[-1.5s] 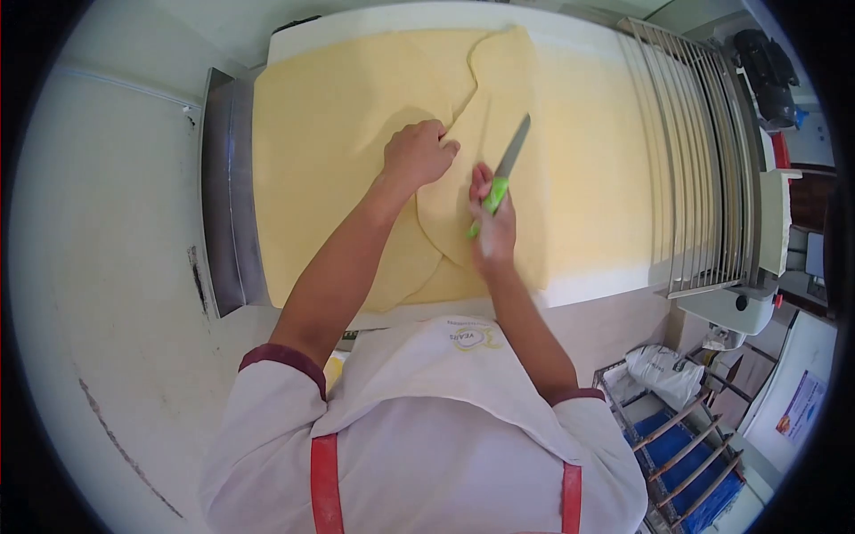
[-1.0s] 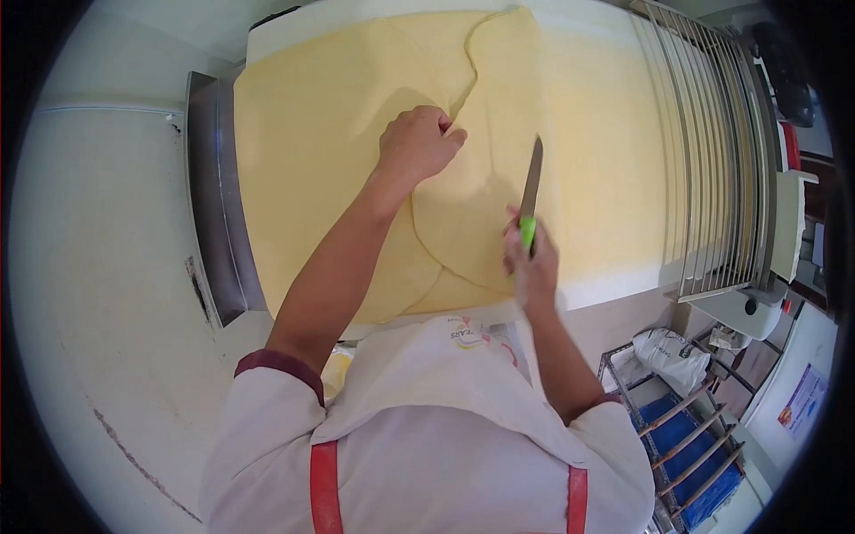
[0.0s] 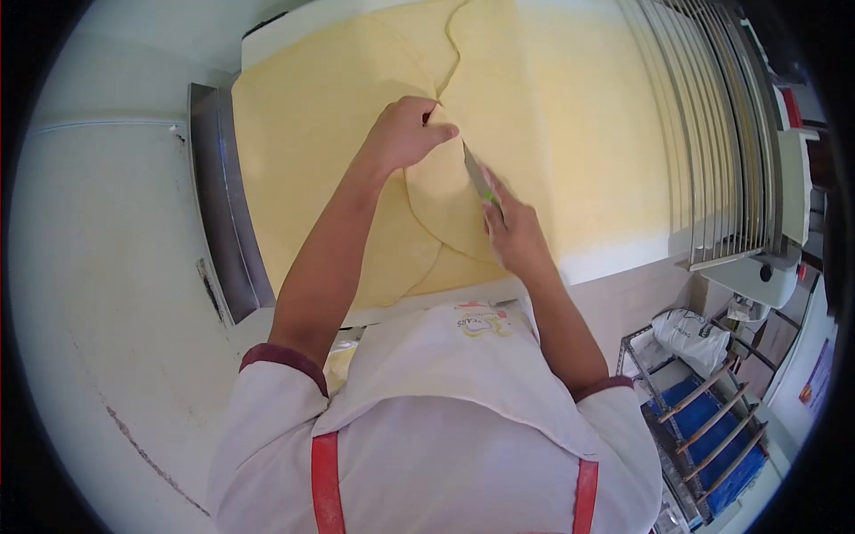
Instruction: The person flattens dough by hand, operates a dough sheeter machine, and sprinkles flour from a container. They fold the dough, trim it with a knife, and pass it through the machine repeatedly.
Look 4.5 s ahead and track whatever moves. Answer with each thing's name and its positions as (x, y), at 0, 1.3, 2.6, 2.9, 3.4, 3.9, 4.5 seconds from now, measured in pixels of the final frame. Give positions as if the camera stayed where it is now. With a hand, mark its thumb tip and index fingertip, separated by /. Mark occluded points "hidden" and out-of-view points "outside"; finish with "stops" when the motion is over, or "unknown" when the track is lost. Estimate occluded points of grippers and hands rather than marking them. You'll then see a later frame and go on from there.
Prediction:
green-handled knife: (485, 191) hidden (561, 230) stops
small dough offcut: (434, 187) (321, 231) (429, 37) (426, 33) (424, 28) (422, 27) (429, 35)
left hand: (453, 132)/(435, 126) (342, 222)/(329, 206) (433, 91)/(425, 60) (461, 107)/(444, 69) (484, 86)/(439, 46) (487, 86)/(438, 49) unknown
right hand: (487, 204)/(485, 168) (516, 228)/(513, 198) (426, 26)/(414, 4) (426, 27)/(411, 4) (430, 21)/(411, 4) (410, 21)/(407, 7) (429, 14)/(425, 2)

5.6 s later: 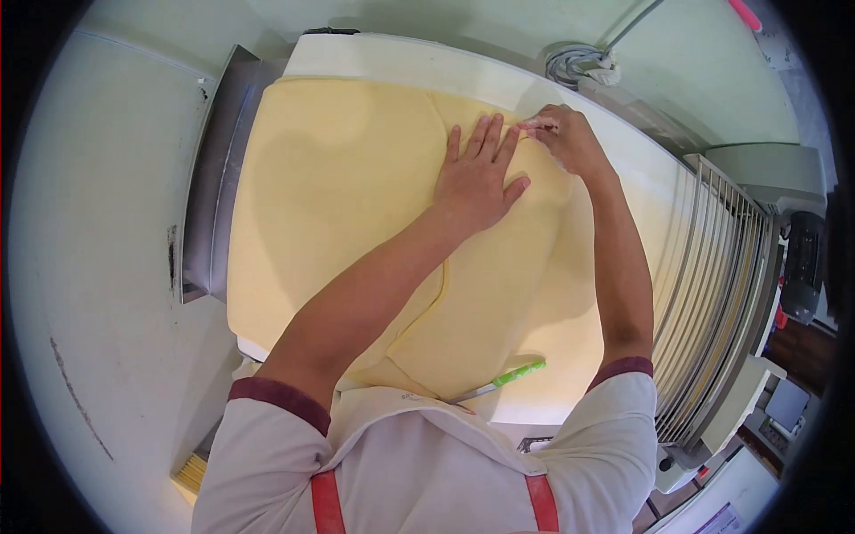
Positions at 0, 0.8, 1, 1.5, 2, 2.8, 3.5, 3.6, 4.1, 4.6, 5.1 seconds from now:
green-handled knife: (497, 383) (497, 383) (497, 383) (528, 438) hidden hidden hidden hidden hidden hidden hidden
large yellow dough sheet: (394, 227) (394, 227) (394, 227) (394, 227) (394, 227) (394, 227) (394, 227) (394, 227) (421, 231) (409, 249) (429, 245)
small dough offcut: (512, 136) (575, 198) stops
left hand: (524, 179)/(513, 126) (456, 259)/(455, 208) (452, 257)/(455, 214) (443, 278)/(462, 250) (515, 286)/(531, 244) (480, 375)/(471, 343) (430, 325)/(404, 296) (448, 334)/(423, 303) (290, 92)/(283, 60) (224, 289)/(232, 271) (257, 145)/(273, 146)
right hand: (531, 133)/(524, 124) (574, 254)/(583, 224) (525, 367)/(534, 350) (536, 444)/(520, 438) (597, 394)/(593, 392) (701, 447)/(700, 447) (719, 452)/(721, 455) (720, 456)/(722, 459) (648, 443)/(671, 435) (239, 346)/(242, 305) (271, 358)/(259, 334)

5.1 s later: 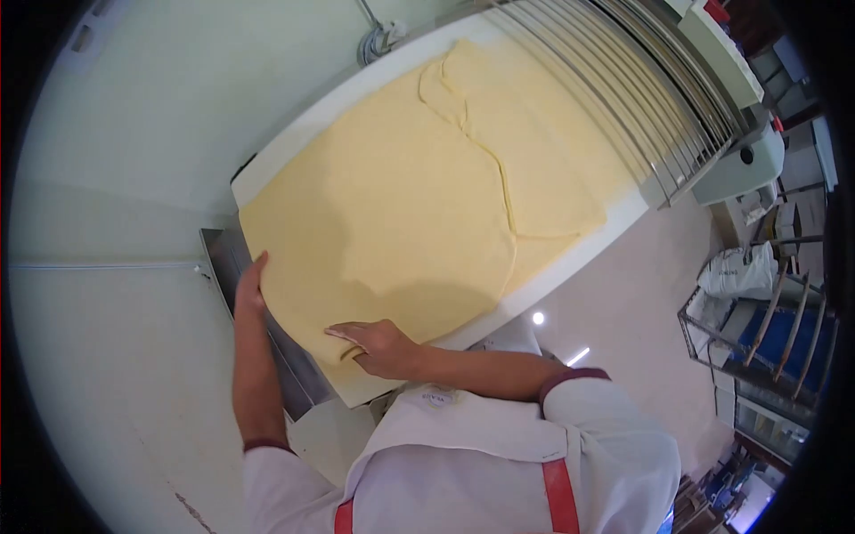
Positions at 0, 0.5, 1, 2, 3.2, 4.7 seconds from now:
large yellow dough sheet: (412, 214) (449, 178) (430, 180) (462, 145) (490, 149) (479, 169)
left hand: (264, 255)/(275, 252) (365, 126)/(346, 118) (353, 109)/(350, 101) (454, 27)/(433, 38) (538, 99)/(507, 75) (458, 52)/(444, 48)
right hand: (360, 351)/(332, 328) (484, 285)/(481, 255) (473, 280)/(472, 259) (562, 214)/(550, 200) (741, 65)/(736, 57) (587, 203)/(597, 193)

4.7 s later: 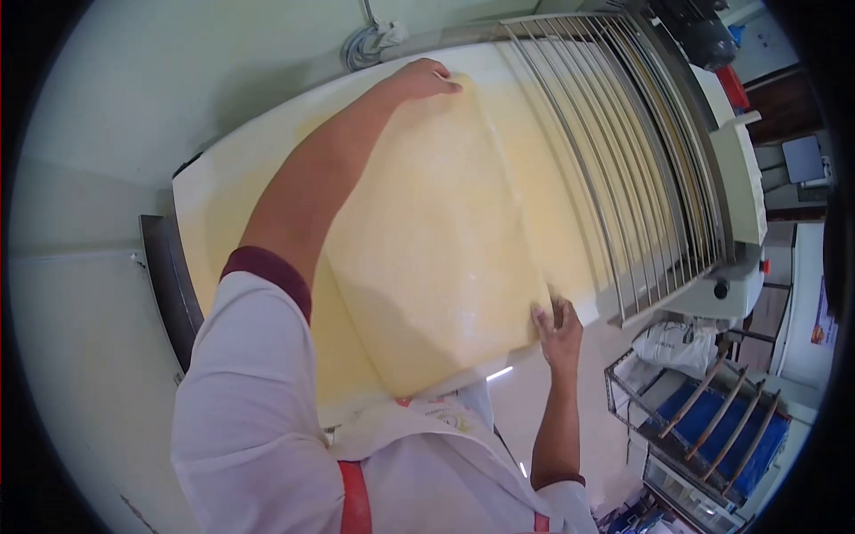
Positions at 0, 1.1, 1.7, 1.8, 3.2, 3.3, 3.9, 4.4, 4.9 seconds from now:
large yellow dough sheet: (434, 238) (405, 136) (397, 242) (394, 233) (443, 208) stops
gray metal sheeter adjustment lever: hidden hidden hidden hidden hidden (716, 317) (704, 302) (717, 311) (717, 316)
left hand: (454, 94)/(440, 80) (227, 63)/(228, 49) (341, 382)/(302, 365) (334, 377)/(300, 360) (574, 247)/(553, 222) (594, 277)/(580, 258) (718, 321)/(712, 319) (728, 315)/(723, 307) (729, 317)/(723, 310)
right hand: (538, 313)/(553, 300) (610, 190)/(625, 142) (561, 286)/(556, 259) (525, 281)/(521, 252) (751, 223)/(740, 219) (752, 222)/(740, 217) (757, 232)/(743, 228) (759, 242)/(748, 236) (766, 279)/(770, 276)

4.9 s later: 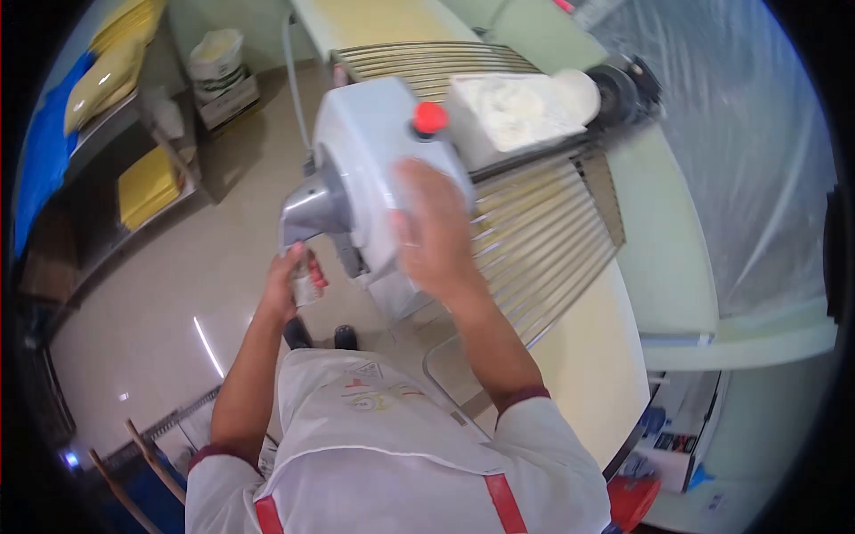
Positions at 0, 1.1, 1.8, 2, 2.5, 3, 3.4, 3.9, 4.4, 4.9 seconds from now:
gray metal sheeter adjustment lever: (302, 223) (318, 223) (309, 214) (300, 217) (290, 218) (304, 214) (314, 213) (316, 213) (299, 209) (298, 208)
left hand: (297, 242)/(310, 263) (305, 243)/(313, 267) (301, 242)/(306, 254) (301, 240)/(305, 249) (298, 234)/(304, 248) (301, 241)/(308, 248) (308, 240)/(307, 249) (303, 241)/(302, 235) (306, 225)/(299, 226) (309, 227)/(301, 223)
right hand: (407, 207)/(420, 165) (338, 92)/(354, 98) (481, 224)/(493, 196) (563, 341)/(569, 337) (502, 324)/(502, 304) (484, 237)/(489, 222) (489, 208)/(469, 198) (396, 186)/(413, 153) (398, 198)/(411, 162) (395, 207)/(410, 173)

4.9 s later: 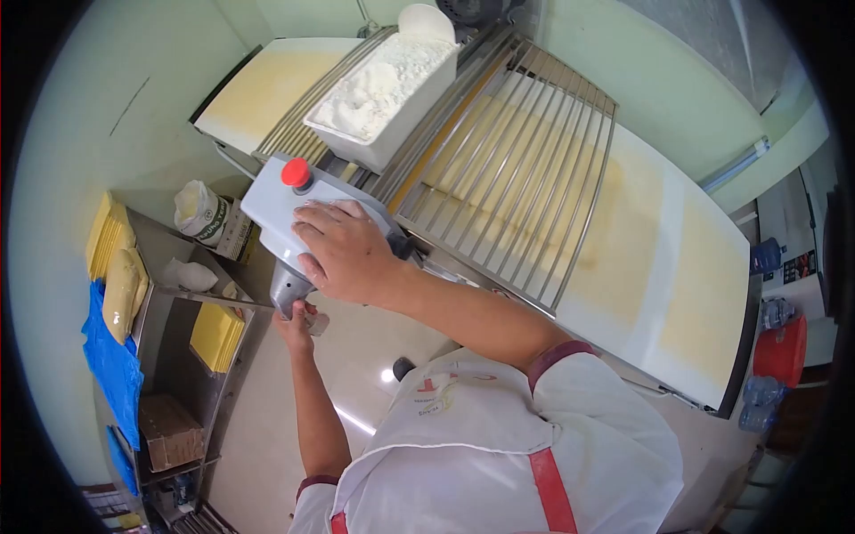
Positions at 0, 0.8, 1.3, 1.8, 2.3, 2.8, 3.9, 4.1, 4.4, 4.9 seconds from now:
large yellow dough sheet: (501, 174) (501, 174) (501, 174) (501, 174) (501, 174) (501, 174) (495, 176) (472, 155) stops
gray metal sheeter adjustment lever: (289, 291) (300, 287) (304, 289) (302, 287) (301, 283) (278, 291) (276, 310) (282, 304) (287, 293) (294, 286)
left hand: (299, 300)/(301, 298) (307, 303)/(306, 297) (309, 308)/(312, 305) (307, 310)/(303, 306) (306, 306)/(308, 307) (283, 294)/(282, 290) (273, 304)/(265, 295) (280, 304)/(272, 295) (291, 298)/(288, 294) (302, 300)/(297, 297)
right hand: (306, 261)/(298, 230) (234, 215)/(255, 191) (246, 199)/(271, 183) (243, 198)/(270, 175) (258, 244)/(248, 213) (691, 285)/(703, 278) (554, 200)/(558, 169) (534, 236)/(512, 240) (595, 222)/(601, 202) (404, 198)/(385, 199)

